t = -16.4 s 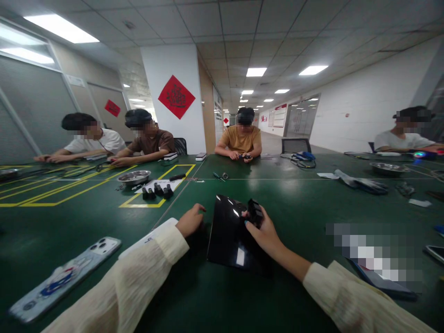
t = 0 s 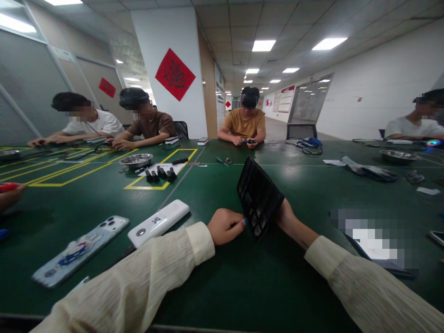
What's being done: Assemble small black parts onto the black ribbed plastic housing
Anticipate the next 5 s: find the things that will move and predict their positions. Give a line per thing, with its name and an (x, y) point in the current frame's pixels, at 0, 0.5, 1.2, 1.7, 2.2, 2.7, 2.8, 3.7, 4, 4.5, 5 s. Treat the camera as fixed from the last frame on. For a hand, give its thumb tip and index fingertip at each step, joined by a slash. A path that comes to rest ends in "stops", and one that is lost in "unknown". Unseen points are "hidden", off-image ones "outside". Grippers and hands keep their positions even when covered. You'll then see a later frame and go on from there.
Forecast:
black ribbed plastic housing: (259, 197) (258, 200) (259, 200) (258, 200) (255, 201) (253, 203) stops
left hand: (245, 222)/(236, 234) (231, 203)/(230, 214) (232, 207)/(226, 211) (232, 218)/(235, 216) (234, 203)/(234, 204) (235, 202)/(235, 199) (235, 201)/(235, 198) (233, 206)/(239, 202) (234, 206)/(239, 203) (235, 206)/(241, 204) (234, 204)/(237, 203)

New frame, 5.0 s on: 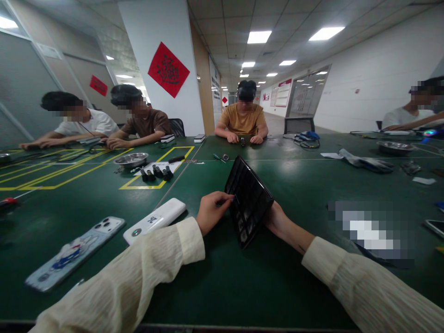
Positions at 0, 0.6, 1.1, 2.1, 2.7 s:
black ribbed plastic housing: (248, 201) (246, 200) (249, 200) (244, 200) (238, 202)
left hand: (230, 201)/(234, 199) (232, 200)/(223, 192) (232, 202)/(225, 200) (233, 201)/(231, 208) (230, 198)/(228, 207)

